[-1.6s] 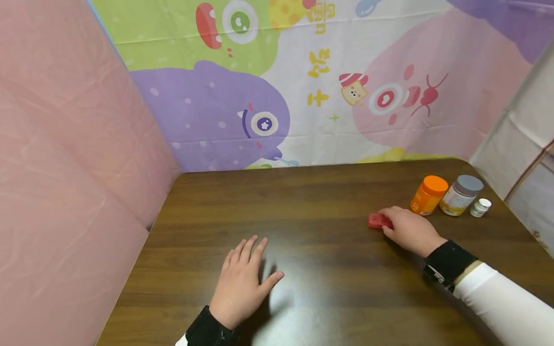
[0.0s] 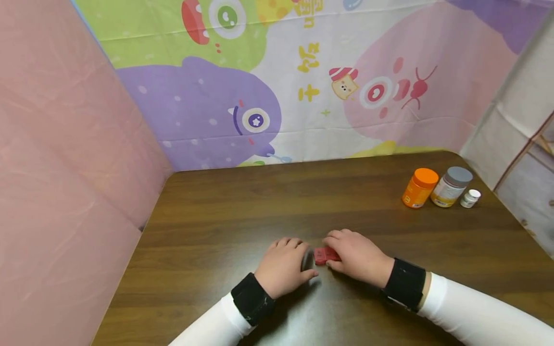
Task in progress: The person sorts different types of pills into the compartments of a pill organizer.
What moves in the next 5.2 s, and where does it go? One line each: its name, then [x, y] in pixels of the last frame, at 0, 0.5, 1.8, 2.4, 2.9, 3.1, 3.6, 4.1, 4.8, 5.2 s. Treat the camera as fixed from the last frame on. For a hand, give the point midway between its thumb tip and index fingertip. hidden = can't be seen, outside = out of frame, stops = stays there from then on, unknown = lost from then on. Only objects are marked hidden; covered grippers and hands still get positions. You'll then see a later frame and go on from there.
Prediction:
red pill organizer: [325, 256] [325, 254] [334, 254] [337, 254] [336, 255] [334, 257] [337, 264] [326, 267] stops
orange pill bottle: [418, 191] [418, 191] [418, 191] [418, 191] [418, 191] [418, 191] [418, 191] [418, 191] [410, 195] [396, 204]
orange bottle cap: [425, 177] [425, 177] [425, 177] [425, 177] [425, 177] [425, 177] [425, 177] [425, 177] [417, 178] [404, 189]
left hand: [309, 255] [315, 256] [309, 234] [313, 233] [307, 254] [304, 261] [302, 265] [302, 269] [300, 270] unknown
right hand: [320, 250] [321, 255] [323, 255] [323, 254] [322, 254] [321, 253] [321, 244] [395, 178] [403, 176] [389, 183]

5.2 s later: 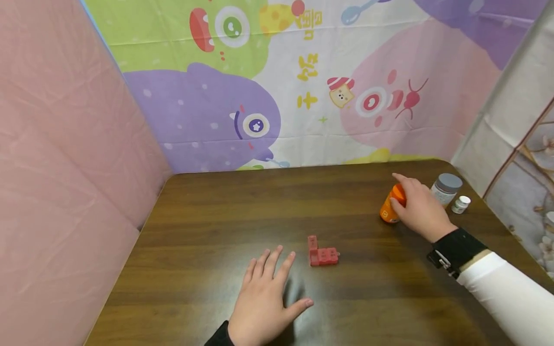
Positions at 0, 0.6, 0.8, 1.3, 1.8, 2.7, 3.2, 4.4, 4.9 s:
orange pill bottle: [390, 208] [344, 271] [334, 272] [329, 273] [330, 271] [326, 274] stops
orange bottle cap: [398, 192] [349, 253] [339, 257] [333, 258] [335, 260] [329, 264] stops
right hand: [384, 187] [332, 244] [321, 249] [317, 251] [320, 259] stops

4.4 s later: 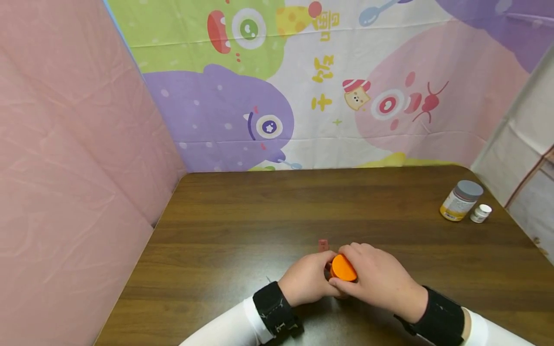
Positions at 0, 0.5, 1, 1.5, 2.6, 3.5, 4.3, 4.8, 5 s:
orange bottle cap: [344, 268] [343, 271] [343, 269] [346, 268] [346, 268] [378, 255] [390, 264] stops
right hand: [328, 266] [329, 265] [329, 266] [330, 265] [331, 266] [363, 252] [380, 265] [379, 259] [380, 256]

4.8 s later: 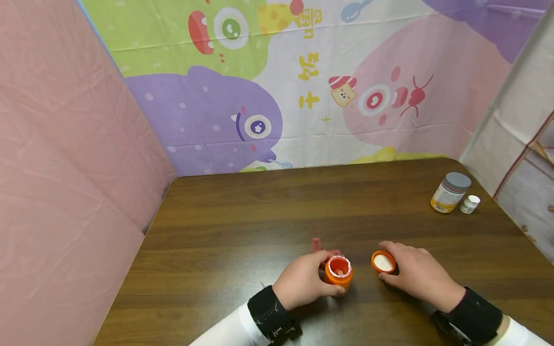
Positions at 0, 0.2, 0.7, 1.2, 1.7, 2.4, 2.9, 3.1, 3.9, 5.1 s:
orange pill bottle: [338, 274] [338, 273] [316, 268] [302, 251] [305, 251] [305, 253] [305, 251] [306, 251] [308, 250] [309, 248]
left hand: [337, 269] [337, 270] [317, 264] [305, 248] [307, 245] [303, 249] [302, 248] [303, 247] [304, 244] [305, 241]
right hand: [371, 255] [371, 253] [364, 243] [361, 242] [361, 245] [362, 248] [363, 249] [363, 251] [365, 253] unknown

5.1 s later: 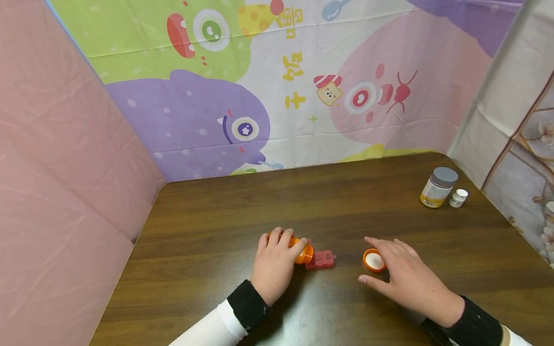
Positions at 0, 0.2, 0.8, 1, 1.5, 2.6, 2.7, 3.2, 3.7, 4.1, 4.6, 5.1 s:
orange pill bottle: [299, 250] [300, 250] [299, 249] [300, 249] [301, 249] [301, 248] [301, 248] [300, 250] [299, 251] [302, 255] [314, 283] [323, 297]
left hand: [295, 243] [296, 243] [296, 243] [297, 243] [298, 243] [298, 242] [298, 242] [295, 242] [295, 245] [302, 252] [313, 275] [322, 290]

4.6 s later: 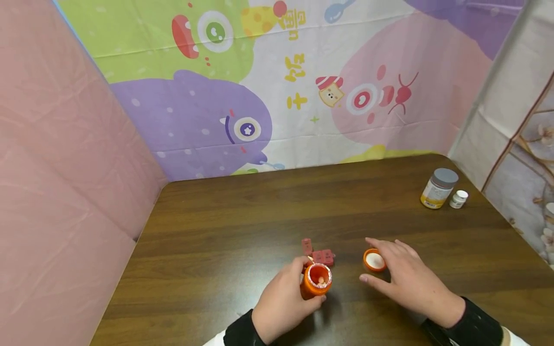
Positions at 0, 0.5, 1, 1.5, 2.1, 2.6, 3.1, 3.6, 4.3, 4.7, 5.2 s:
orange pill bottle: [315, 282] [323, 295] [325, 296] [326, 295] [329, 294] [326, 299] stops
orange bottle cap: [375, 260] [375, 260] [375, 260] [372, 261] [341, 268] [329, 287] stops
left hand: [314, 274] [323, 289] [323, 290] [325, 290] [327, 288] stops
right hand: [356, 254] [358, 253] [357, 251] [354, 257] [336, 270] [327, 293] [325, 291] stops

